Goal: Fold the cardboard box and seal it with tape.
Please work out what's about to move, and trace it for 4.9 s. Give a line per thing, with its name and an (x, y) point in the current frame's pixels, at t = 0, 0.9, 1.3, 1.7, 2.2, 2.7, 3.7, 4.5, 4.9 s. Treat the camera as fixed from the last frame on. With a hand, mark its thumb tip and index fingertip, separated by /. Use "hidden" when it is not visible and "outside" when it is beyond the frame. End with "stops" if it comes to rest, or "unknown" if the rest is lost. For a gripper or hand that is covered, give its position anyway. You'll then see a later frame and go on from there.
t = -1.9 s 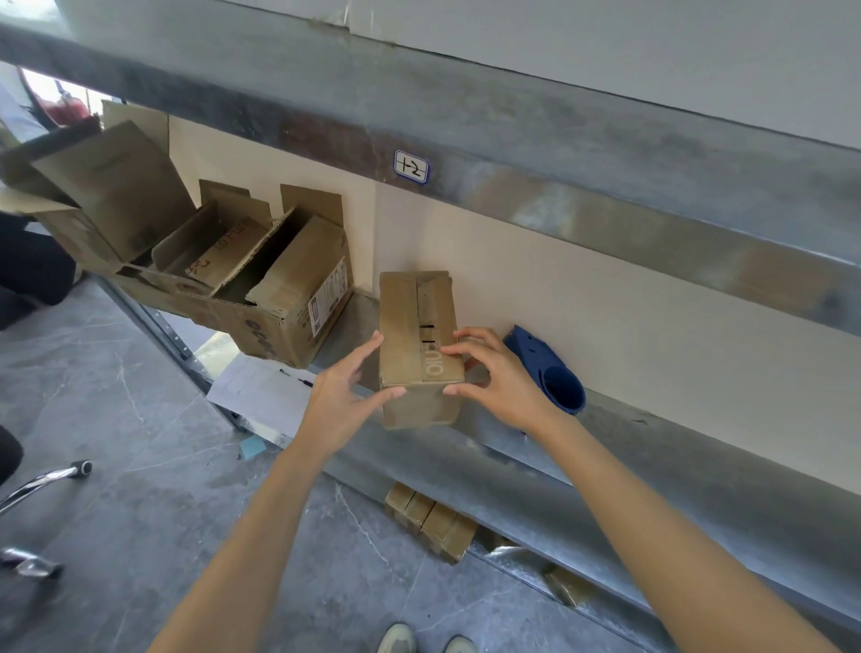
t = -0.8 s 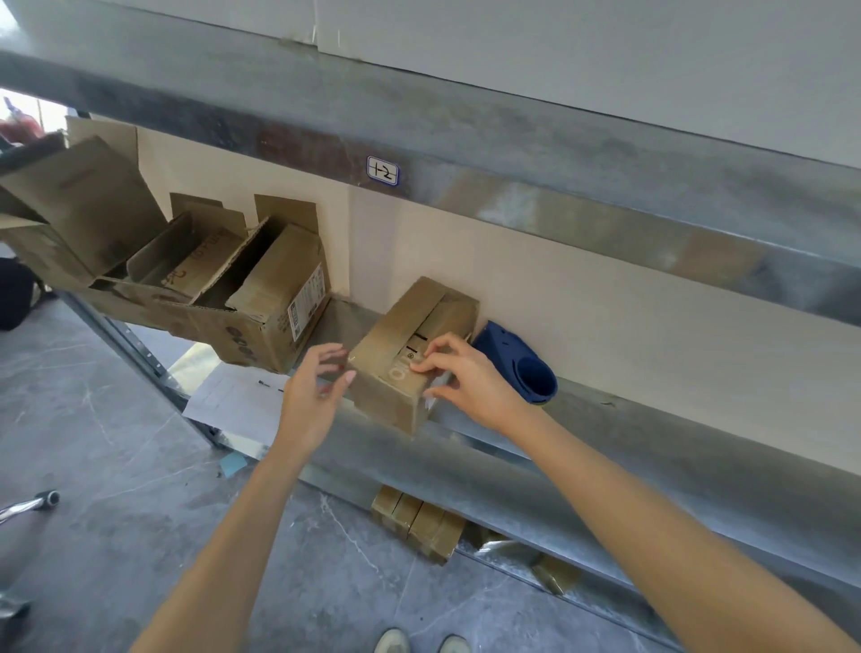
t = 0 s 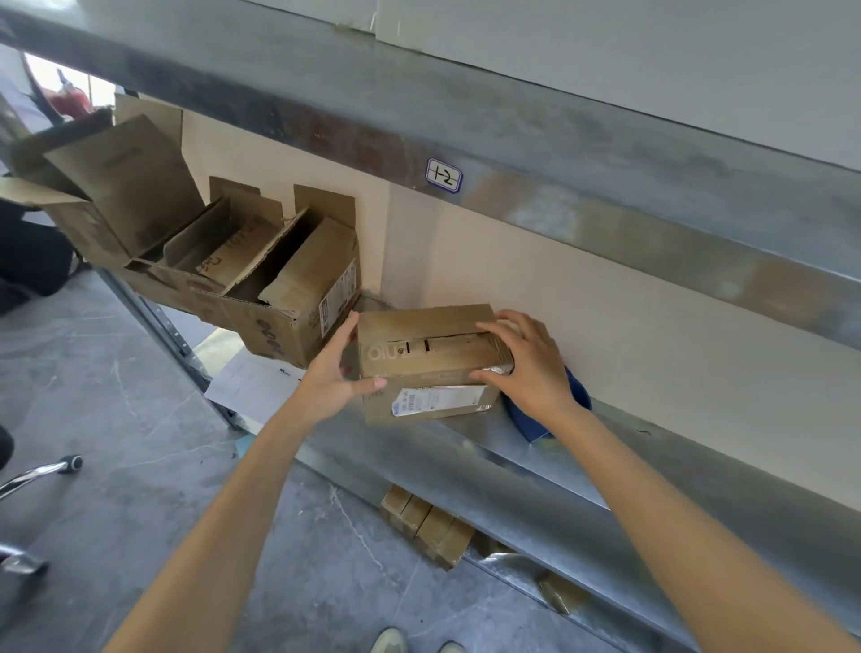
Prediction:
small cardboard box with white lettering and black marks: (430, 362) (433, 364) (433, 364) (433, 364) (433, 363) (434, 363) (600, 365) outside outside
left hand: (388, 383)/(358, 315) (409, 324)/(384, 292) (415, 331)/(384, 293) (422, 343)/(384, 292) (424, 339)/(384, 294) (420, 366)/(370, 306) (564, 370)/(554, 282) outside outside
right hand: (470, 371)/(478, 325) (457, 334)/(471, 305) (448, 351)/(465, 313) (446, 357)/(466, 310) (458, 337)/(474, 305) (472, 335)/(493, 305) (626, 412)/(697, 368) outside outside

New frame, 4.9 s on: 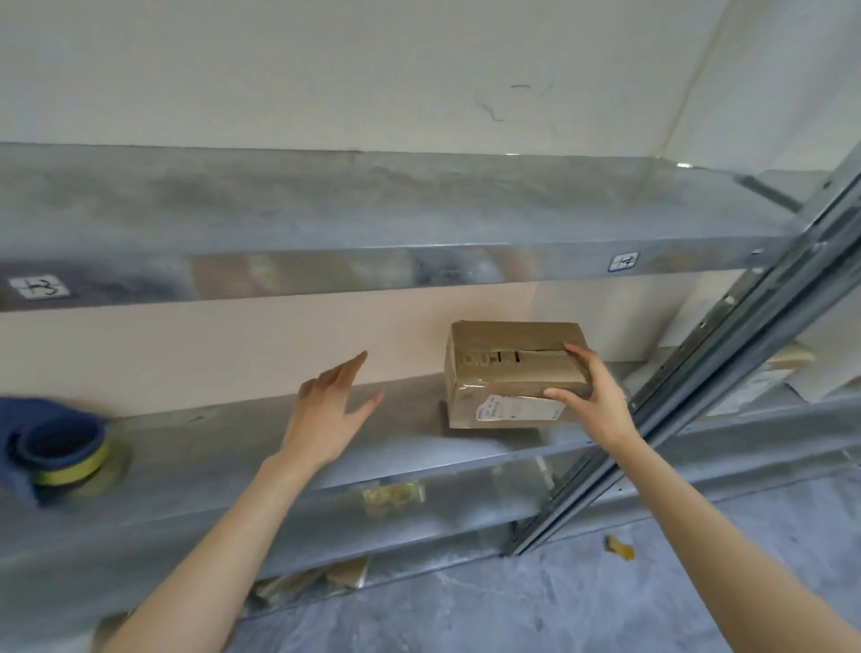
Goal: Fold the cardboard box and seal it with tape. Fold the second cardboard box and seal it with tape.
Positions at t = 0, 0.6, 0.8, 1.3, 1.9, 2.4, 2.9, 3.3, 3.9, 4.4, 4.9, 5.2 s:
small cardboard box with white lettering and black marks: (518, 373) (548, 375) (545, 374) (548, 362) stops
left hand: (379, 390)/(362, 349) (415, 373)/(399, 337) (424, 369)/(408, 334) (405, 368)/(382, 335) (34, 494)/(12, 430) outside outside outside outside outside outside outside
right hand: (545, 393)/(563, 349) (589, 386)/(598, 346) (590, 383)/(599, 343) (542, 347)/(553, 317) (220, 418)/(260, 359) outside outside outside outside outside outside outside

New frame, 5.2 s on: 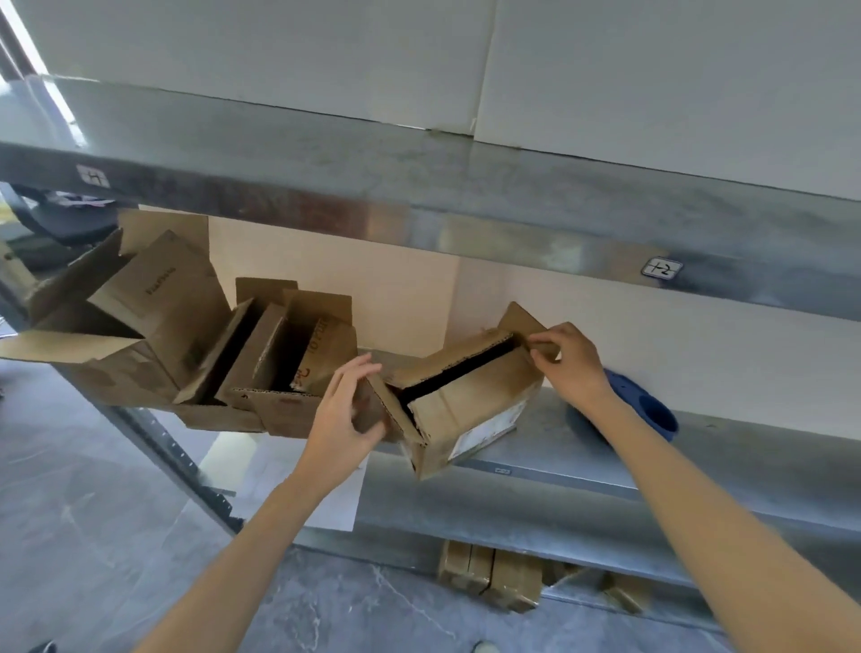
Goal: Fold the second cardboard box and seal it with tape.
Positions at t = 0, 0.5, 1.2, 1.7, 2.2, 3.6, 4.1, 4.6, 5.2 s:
cardboard box with barcode label and frayed flaps: (461, 400) (512, 409) (522, 403) (527, 403) (527, 403) (527, 404) (534, 408) (546, 409) (553, 408)
left hand: (385, 421)/(383, 369) (444, 364)/(446, 344) (484, 374)/(482, 363) (482, 364)/(472, 383) (485, 387)/(484, 366) (481, 399)/(484, 360) (494, 397)/(496, 374) (519, 399)/(511, 376) (519, 400)/(512, 378)
right hand: (534, 351)/(528, 341) (600, 394)/(599, 376) (595, 384)/(589, 372) (600, 374)/(597, 387) (593, 380)/(585, 370) (584, 402)/(579, 369) (569, 399)/(565, 367) (641, 386)/(644, 371) (626, 429)/(616, 380)

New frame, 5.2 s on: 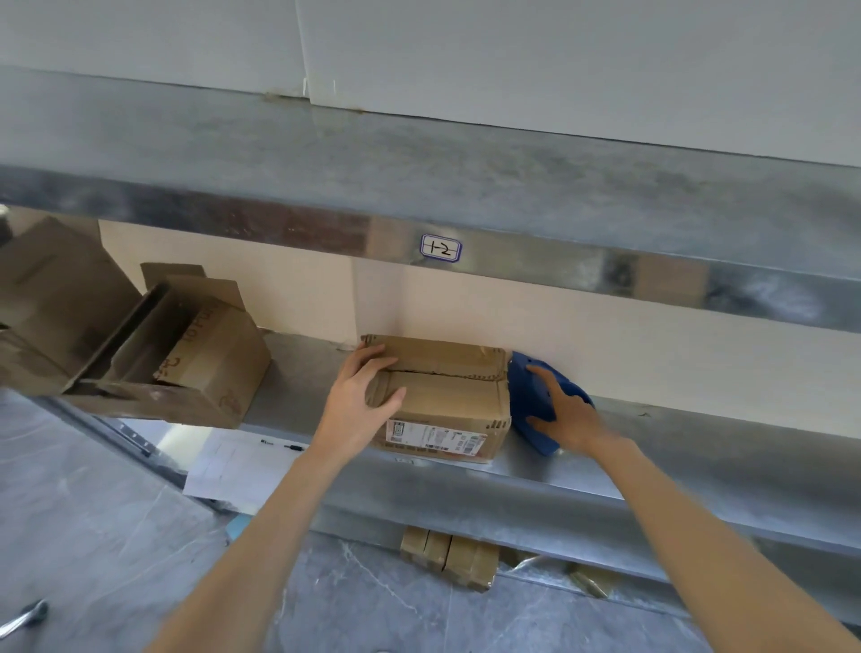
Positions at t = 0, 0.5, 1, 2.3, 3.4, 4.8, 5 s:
blue tape dispenser: (545, 403) (550, 400) (327, 349) (107, 384) (196, 397) (385, 312) (397, 309)
left hand: (399, 389)/(395, 365) (407, 396)/(398, 360) (390, 389)/(391, 354) (369, 344)/(390, 333) (316, 324)/(321, 321) (360, 368)/(350, 356) (347, 355)/(353, 354)
right hand: (535, 417)/(530, 365) (549, 421)/(540, 361) (488, 358)/(498, 305) (404, 389)/(390, 331) (467, 384)/(441, 330) (471, 370)/(459, 337) (471, 368)/(458, 337)

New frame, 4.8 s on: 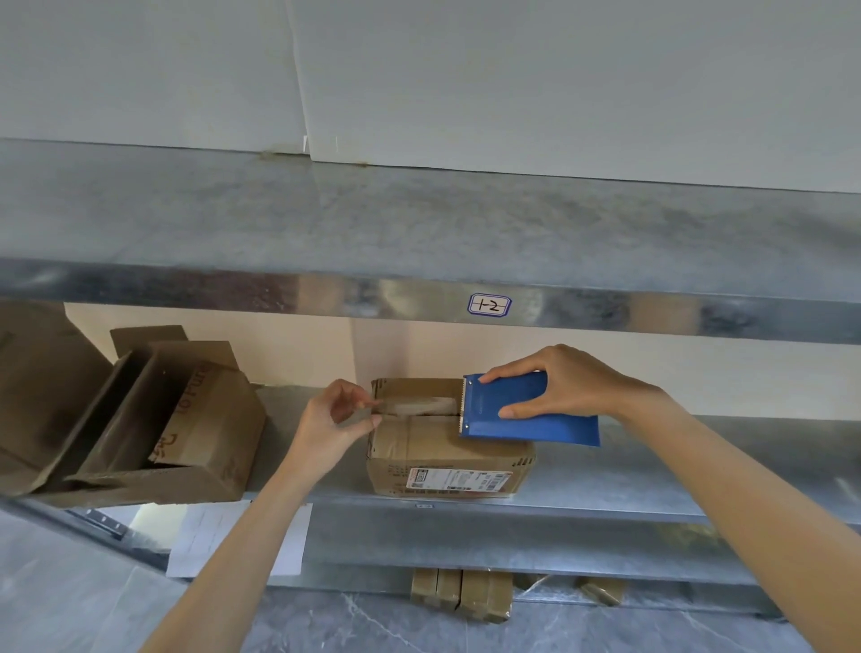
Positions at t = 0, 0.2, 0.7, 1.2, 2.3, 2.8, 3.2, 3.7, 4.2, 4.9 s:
cardboard box with barcode label and frayed flaps: (448, 439) (448, 439) (448, 439) (448, 439) (452, 438) (438, 425) (443, 431) stops
blue tape dispenser: (526, 409) (526, 407) (523, 408) (523, 408) (535, 407) (581, 396) (620, 395) (624, 408) (586, 434) (553, 431)
left hand: (376, 418)/(365, 407) (360, 406)/(367, 404) (363, 413)/(367, 410) (374, 420)/(366, 414) (451, 463)/(433, 379) (437, 456)/(420, 370) (442, 461)/(432, 373) (441, 466)/(435, 376) (448, 464)/(433, 374) (434, 471)/(418, 377)
right hand: (499, 410)/(481, 377) (498, 407)/(479, 377) (496, 408)/(477, 375) (498, 408)/(479, 374) (515, 409)/(488, 372) (556, 406)/(525, 366) (594, 404)/(565, 363) (597, 419)/(565, 381) (556, 444)/(527, 405) (536, 448)/(534, 390)

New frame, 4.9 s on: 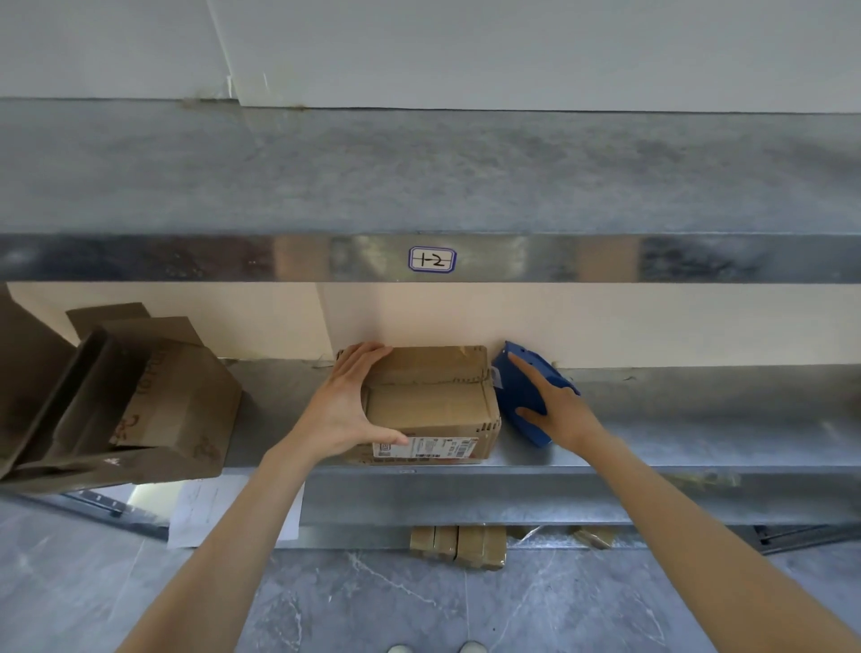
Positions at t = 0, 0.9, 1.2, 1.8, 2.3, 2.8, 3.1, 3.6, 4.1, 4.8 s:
left hand: (408, 439)/(389, 344) (410, 443)/(388, 350) (412, 442)/(390, 349) (411, 443)/(391, 347) (395, 393)/(385, 342) (402, 415)/(398, 350) (402, 414)/(397, 352) (404, 415)/(375, 343) (401, 414)/(393, 351) (398, 383)/(379, 337)
right hand: (517, 409)/(513, 351) (505, 370)/(505, 340) (501, 373)/(501, 345) (508, 361)/(496, 348) (433, 377)/(427, 339) (422, 397)/(410, 359) (428, 393)/(414, 356) (430, 383)/(435, 337) (422, 402)/(405, 358) (419, 382)/(432, 337)

